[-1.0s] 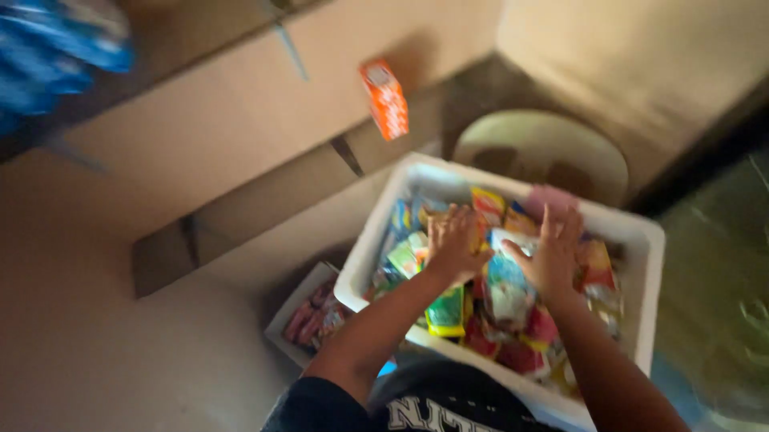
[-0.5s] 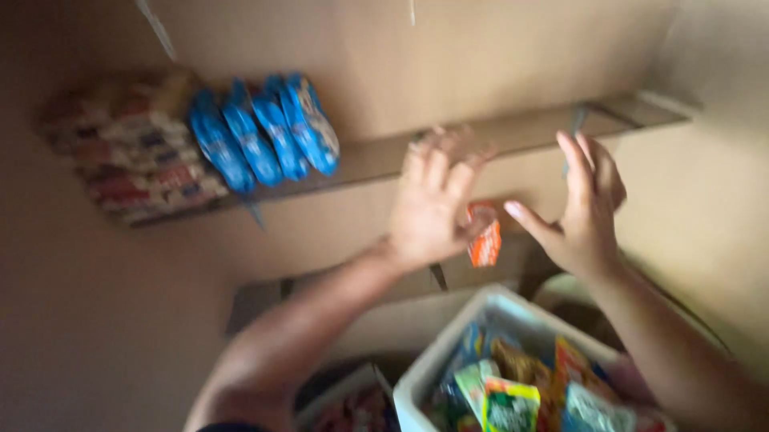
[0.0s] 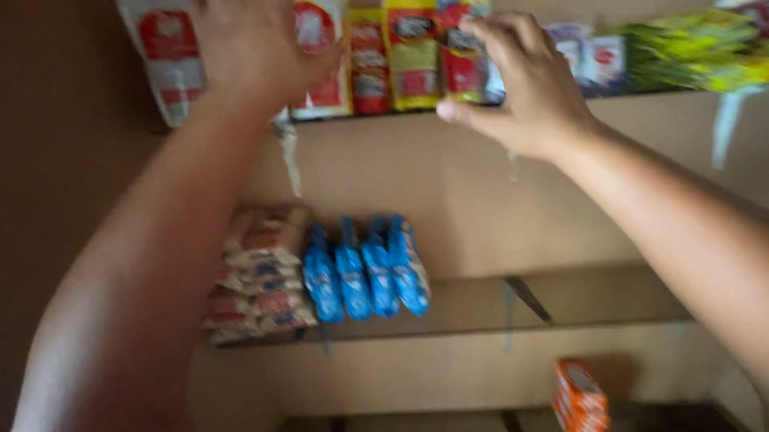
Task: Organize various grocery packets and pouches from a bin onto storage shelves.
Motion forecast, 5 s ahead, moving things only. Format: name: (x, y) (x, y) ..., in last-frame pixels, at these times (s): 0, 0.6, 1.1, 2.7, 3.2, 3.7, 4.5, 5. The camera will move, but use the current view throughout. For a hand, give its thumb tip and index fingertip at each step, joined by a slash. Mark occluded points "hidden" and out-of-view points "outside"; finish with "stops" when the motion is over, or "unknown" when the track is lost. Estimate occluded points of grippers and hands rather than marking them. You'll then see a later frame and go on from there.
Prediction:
bunch of red and white soy sauce pouches: (288, 70) (318, 32) (320, 49) (348, 72) hidden hidden outside outside
left hand: (339, 54)/outside outside (297, 3)/outside (321, 30)/(310, 7) unknown
right hand: (447, 115)/(472, 24) (341, 3)/outside (328, 32)/outside (354, 48)/(366, 14) unknown

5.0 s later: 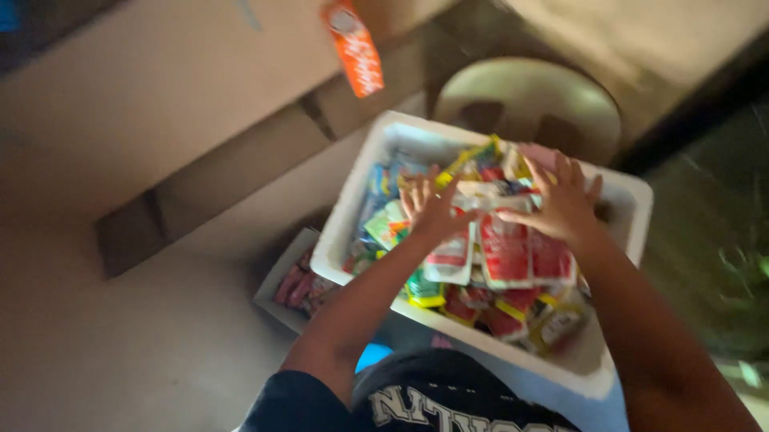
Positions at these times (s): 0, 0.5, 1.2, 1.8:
left hand: (480, 216)/(457, 172) (261, 109)/(176, 3) unknown
right hand: (501, 222)/(526, 159) (379, 103)/outside unknown

